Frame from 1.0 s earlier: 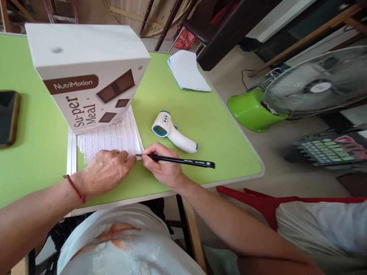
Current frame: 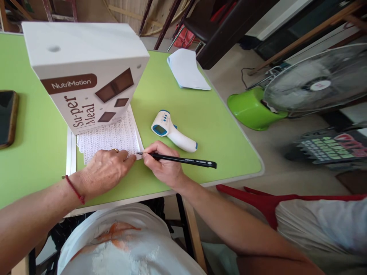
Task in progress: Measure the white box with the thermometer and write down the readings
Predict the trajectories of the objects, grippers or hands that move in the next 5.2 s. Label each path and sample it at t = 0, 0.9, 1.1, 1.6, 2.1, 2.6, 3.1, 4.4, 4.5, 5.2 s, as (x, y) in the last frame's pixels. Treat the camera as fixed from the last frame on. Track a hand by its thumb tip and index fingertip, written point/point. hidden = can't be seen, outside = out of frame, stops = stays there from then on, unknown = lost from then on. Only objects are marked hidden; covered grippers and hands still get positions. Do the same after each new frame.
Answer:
white Super Meal box: (89, 76) (89, 76) (89, 76) (89, 76) (91, 83) (90, 85) (105, 113) (109, 111) (110, 111) (106, 110)
white and blue infrared thermometer: (172, 132) (172, 132) (172, 132) (172, 132) (172, 132) (169, 129) (139, 191) (124, 179) (124, 179) (128, 176)
black pen: (176, 159) (179, 159) (180, 157) (185, 171) (154, 159) stops
left hand: (118, 163)/(127, 161) (119, 162)/(130, 158) (118, 163)/(129, 159) (120, 151)/(123, 153) (92, 103)/(76, 72) (87, 109)/(75, 78) (93, 122)/(97, 112) (97, 127)/(101, 112) (97, 127)/(100, 112) (94, 125)/(97, 112)
right hand: (146, 154)/(148, 159) (147, 153)/(148, 159) (148, 152)/(150, 158) (157, 147)/(151, 148) (155, 143)/(143, 139) (168, 138)/(168, 126) (135, 205)/(123, 192) (121, 188)/(113, 186) (121, 188)/(113, 186) (122, 189)/(116, 181)

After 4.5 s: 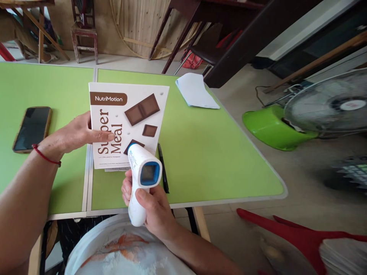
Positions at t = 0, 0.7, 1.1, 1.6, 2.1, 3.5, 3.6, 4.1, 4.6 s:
white Super Meal box: (127, 125) (124, 123) (115, 108) (118, 103) (116, 98) stops
white and blue infrared thermometer: (142, 180) (145, 178) (161, 170) (181, 149) (184, 149) stops
black pen: (163, 169) (163, 169) (163, 169) (163, 169) (163, 159) (185, 171) stops
left hand: (118, 137)/(120, 125) (115, 135)/(117, 124) (110, 125)/(111, 108) (111, 127)/(102, 97) (109, 126)/(91, 90) (145, 166)/(147, 161) stops
right hand: (136, 191)/(127, 190) (137, 192)/(130, 186) (147, 181)/(140, 175) (175, 155)/(181, 146) (164, 165)/(162, 155) (159, 167)/(161, 171) stops

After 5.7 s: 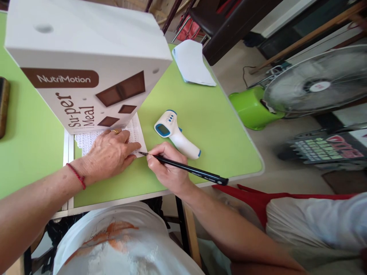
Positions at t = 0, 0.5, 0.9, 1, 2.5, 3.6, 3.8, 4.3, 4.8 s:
white Super Meal box: (92, 68) (92, 68) (92, 68) (92, 68) (92, 68) (107, 115) stops
white and blue infrared thermometer: (176, 135) (176, 135) (176, 135) (176, 135) (176, 135) (170, 174) (146, 161) (132, 156) (130, 161)
black pen: (182, 166) (184, 164) (185, 164) (185, 164) (148, 158) hidden hidden hidden hidden
left hand: (133, 154)/(135, 149) (132, 154)/(135, 148) (132, 154)/(134, 148) (132, 153)/(134, 149) (90, 113)/(63, 37) (94, 121)/(91, 84) (95, 123)/(93, 87) (91, 127)/(93, 88) (95, 124)/(98, 87)
right hand: (148, 156)/(151, 160) (151, 154)/(153, 159) (152, 155)/(153, 158) (152, 155)/(153, 158) (158, 143)/(143, 134) (159, 204)/(133, 161) (135, 178)/(118, 149) (121, 168)/(113, 151) (123, 171)/(114, 159)

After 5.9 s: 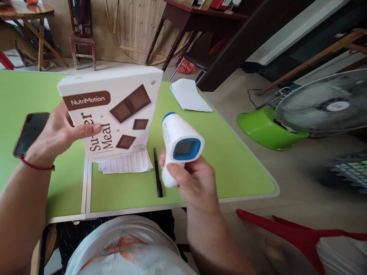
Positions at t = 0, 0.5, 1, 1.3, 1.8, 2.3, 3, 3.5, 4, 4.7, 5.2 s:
white Super Meal box: (112, 112) (109, 107) (107, 103) stops
white and blue infrared thermometer: (178, 148) (181, 148) (186, 151) stops
black pen: (158, 173) (158, 173) (158, 173) (162, 171) (194, 181) (190, 182) (182, 181) (184, 180) stops
right hand: (164, 163)/(163, 154) (176, 154)/(182, 145) (169, 159)/(171, 154) (159, 166)/(156, 156) (179, 170)/(173, 164) (158, 174)/(158, 173) stops

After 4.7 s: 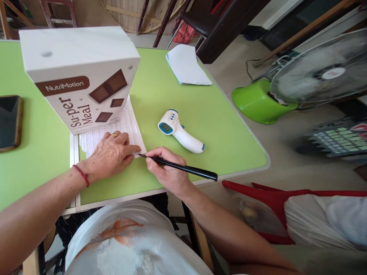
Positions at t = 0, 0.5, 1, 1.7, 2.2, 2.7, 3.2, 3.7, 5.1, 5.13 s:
white Super Meal box: (83, 78) (83, 78) (83, 78) (83, 78) (83, 78) (84, 83) (87, 95) (102, 124) stops
white and blue infrared thermometer: (179, 132) (179, 132) (179, 132) (179, 132) (179, 132) (175, 129) (206, 121) (126, 157) (120, 157) (120, 157)
black pen: (177, 166) (179, 164) (180, 164) (188, 172) (156, 153) (152, 156) stops
left hand: (131, 154)/(137, 151) (131, 153)/(137, 151) (131, 153)/(137, 151) (130, 154)/(137, 151) (120, 142)/(127, 141) (72, 94)/(25, 47) (69, 98)/(55, 74) (91, 123)/(91, 107) (91, 128)/(92, 101) (91, 128)/(92, 101)
right hand: (148, 158)/(146, 160) (149, 157)/(148, 159) (150, 157)/(148, 159) (158, 154)/(155, 152) (159, 143)/(146, 135) (169, 137)/(179, 121) (178, 143)/(175, 125) (123, 175)/(115, 169) (113, 174)/(107, 167) (113, 174)/(107, 167)

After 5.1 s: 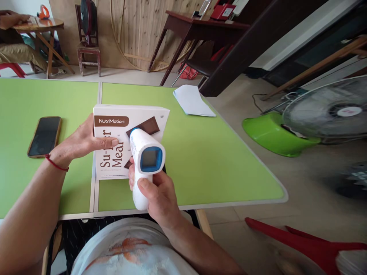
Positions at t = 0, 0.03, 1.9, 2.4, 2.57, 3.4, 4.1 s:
white Super Meal box: (128, 141) (128, 141) (114, 108) stops
white and blue infrared thermometer: (144, 166) (145, 166) (190, 152) stops
black pen: (165, 173) (165, 173) (165, 173) (177, 166) (197, 182) (195, 187) (190, 188)
left hand: (121, 143)/(122, 123) (122, 143)/(122, 123) (117, 131)/(85, 92) (139, 158)/(143, 158) (142, 165)/(146, 162) (148, 169)/(156, 169) (147, 169)/(154, 170)
right hand: (137, 179)/(130, 175) (137, 179)/(130, 175) (171, 164)/(175, 159) (175, 171)/(173, 156) (182, 173)/(184, 166) (162, 176)/(163, 179) (160, 176)/(162, 180)

